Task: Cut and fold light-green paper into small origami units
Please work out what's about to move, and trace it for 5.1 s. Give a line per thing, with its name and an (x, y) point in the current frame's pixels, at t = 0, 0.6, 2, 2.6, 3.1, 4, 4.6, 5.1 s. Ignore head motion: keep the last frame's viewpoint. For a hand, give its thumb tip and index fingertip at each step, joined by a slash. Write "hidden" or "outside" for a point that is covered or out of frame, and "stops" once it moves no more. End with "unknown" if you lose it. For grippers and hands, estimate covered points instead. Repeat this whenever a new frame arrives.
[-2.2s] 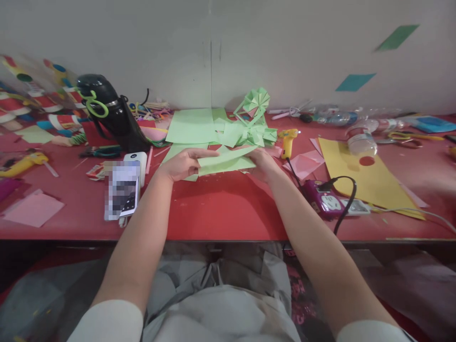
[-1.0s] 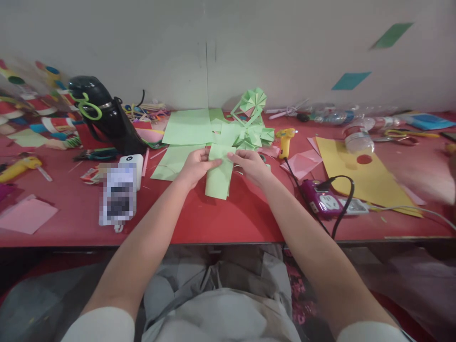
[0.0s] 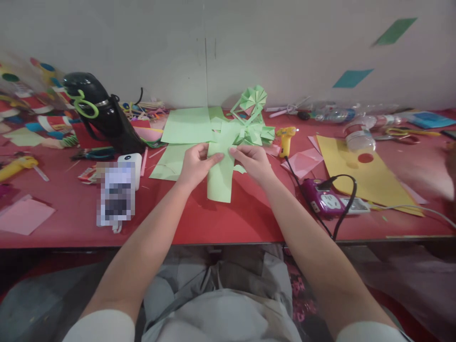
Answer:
light-green paper sheet: (221, 174) (221, 175) (226, 172) (228, 164) (231, 158) (235, 153) (228, 163) (230, 189)
left hand: (226, 154)/(220, 149) (227, 154)/(221, 149) (220, 148)/(214, 160) (224, 153)/(215, 164) (226, 157)/(219, 161) (228, 160)/(216, 167) (211, 159)/(212, 162) (223, 170)/(221, 175)
right hand: (230, 148)/(231, 159) (230, 147)/(234, 161) (231, 147)/(238, 162) (240, 139)/(247, 156) (248, 135)/(249, 149) (255, 132)/(252, 145) (241, 147)/(240, 142) (224, 173)/(225, 178)

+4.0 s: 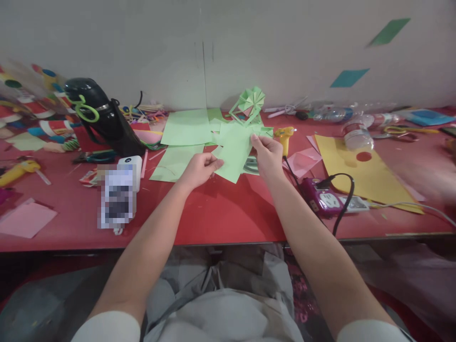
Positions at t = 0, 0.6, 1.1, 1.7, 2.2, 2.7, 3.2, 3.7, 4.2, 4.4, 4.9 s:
light-green paper sheet: (234, 154) (227, 164) (230, 190) (213, 167) (217, 173) (218, 159) (211, 156) (218, 162) (222, 165) (219, 163) (218, 172)
left hand: (227, 161)/(215, 168) (210, 160)/(211, 163) (222, 171)/(220, 175) (198, 155)/(197, 160) (213, 162)/(215, 163) (189, 155)/(189, 157) (214, 155)/(210, 151) (220, 158)/(218, 158) (212, 156)/(217, 154) (213, 153)/(215, 150) (218, 154)/(214, 153)
right hand: (253, 132)/(251, 146) (239, 148)/(239, 143) (223, 174)/(225, 179) (236, 150)/(235, 156) (225, 161)/(222, 166) (238, 149)/(236, 152) (213, 173)/(213, 170) (225, 157)/(225, 160) (230, 158)/(223, 155) (232, 161)/(222, 157) (222, 160)/(219, 156)

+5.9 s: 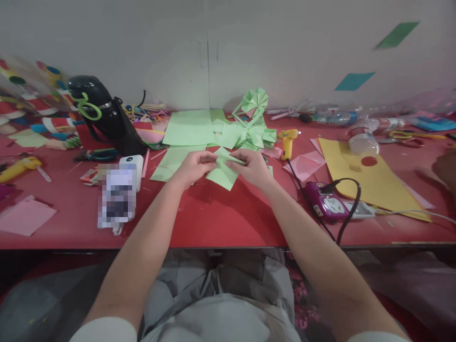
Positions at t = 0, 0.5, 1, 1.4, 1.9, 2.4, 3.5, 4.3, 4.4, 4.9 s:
light-green paper sheet: (224, 172) (228, 162) (223, 161) (225, 165) (225, 161) (225, 160) (221, 163) stops
left hand: (221, 164)/(220, 160) (222, 159)/(218, 153) (219, 155)/(215, 151) (223, 158)/(221, 156) stops
right hand: (225, 163)/(226, 162) (226, 159)/(229, 158) (230, 155)/(223, 155) (228, 155)/(228, 157) (231, 154)/(229, 154) (233, 153)/(228, 155) (230, 154)/(235, 159) (228, 156)/(233, 160) (229, 153)/(232, 160) (231, 151)/(231, 158)

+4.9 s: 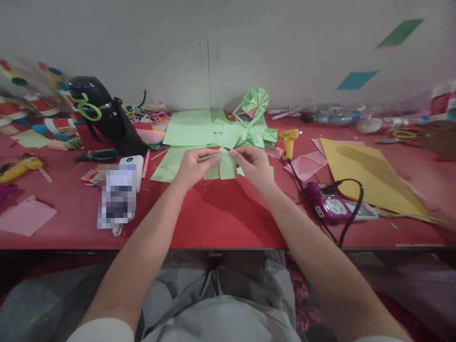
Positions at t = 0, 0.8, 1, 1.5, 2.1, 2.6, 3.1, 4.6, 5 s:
light-green paper sheet: (223, 166) (223, 168) (222, 172) (220, 175) (218, 181) (215, 180) (214, 182) (217, 173) (219, 170)
left hand: (223, 157)/(222, 153) (223, 158)/(222, 157) (225, 161)/(222, 163) (225, 162)/(221, 164) (226, 163)/(222, 167) (221, 160)/(219, 164) (221, 163)/(219, 167) (221, 159)/(219, 158) (220, 161)/(219, 156)
right hand: (231, 151)/(231, 159) (231, 152)/(232, 159) (228, 155)/(233, 164) (226, 160)/(233, 168) (222, 166)/(230, 175) (221, 165)/(226, 174) (222, 166)/(226, 174) (236, 163)/(234, 167) (238, 160)/(236, 163)

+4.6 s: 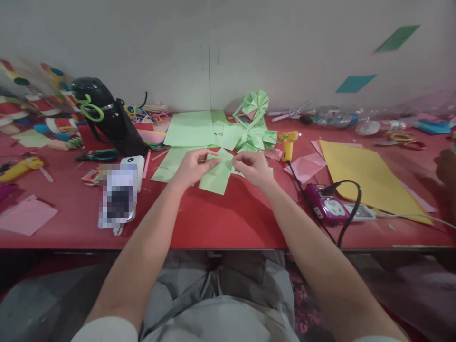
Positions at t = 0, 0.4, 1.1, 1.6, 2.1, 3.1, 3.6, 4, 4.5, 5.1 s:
light-green paper sheet: (217, 174) (220, 171) (227, 156) (224, 162) (221, 165) (222, 169) (225, 168) (225, 164) stops
left hand: (221, 160)/(219, 159) (221, 162)/(220, 157) (217, 158)/(217, 151) (219, 154)/(218, 152) (216, 156)/(219, 154) (221, 158)/(219, 159) (225, 162)/(221, 156) (226, 165)/(222, 160) (230, 165)/(221, 166) (222, 160)/(215, 165)
right hand: (236, 164)/(235, 168) (238, 161)/(236, 165) (227, 165)/(230, 161) (225, 171)/(227, 168) (224, 162)/(227, 165) (225, 160)/(226, 169) (229, 157)/(226, 161) (233, 153)/(230, 156) stops

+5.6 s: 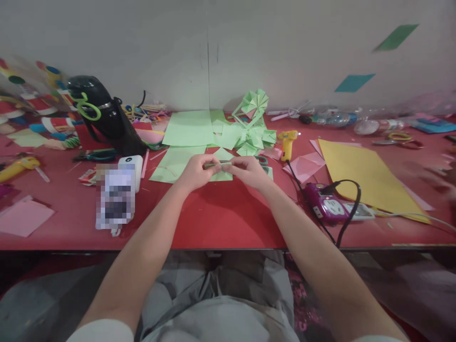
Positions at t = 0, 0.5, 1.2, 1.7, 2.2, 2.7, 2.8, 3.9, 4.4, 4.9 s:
light-green paper sheet: (222, 172) (221, 176) (223, 173) (223, 167) (222, 179) (208, 164) (210, 160) (222, 158) (219, 161) (223, 155)
left hand: (222, 166)/(220, 171) (223, 168)/(222, 171) (211, 167)/(209, 169) (210, 153)/(212, 158) (222, 170)/(223, 173) (208, 157)/(206, 162) (207, 153)/(206, 157) (225, 165)/(223, 158) (221, 167)/(223, 158) (216, 162)/(203, 145)
right hand: (224, 166)/(230, 175) (223, 168)/(227, 178) (229, 165)/(228, 171) (233, 159)/(235, 168) (229, 173)/(229, 177) (235, 165)/(234, 170) (231, 163)/(229, 167) (228, 161)/(226, 160) (227, 159)/(229, 148) (233, 154)/(234, 158)

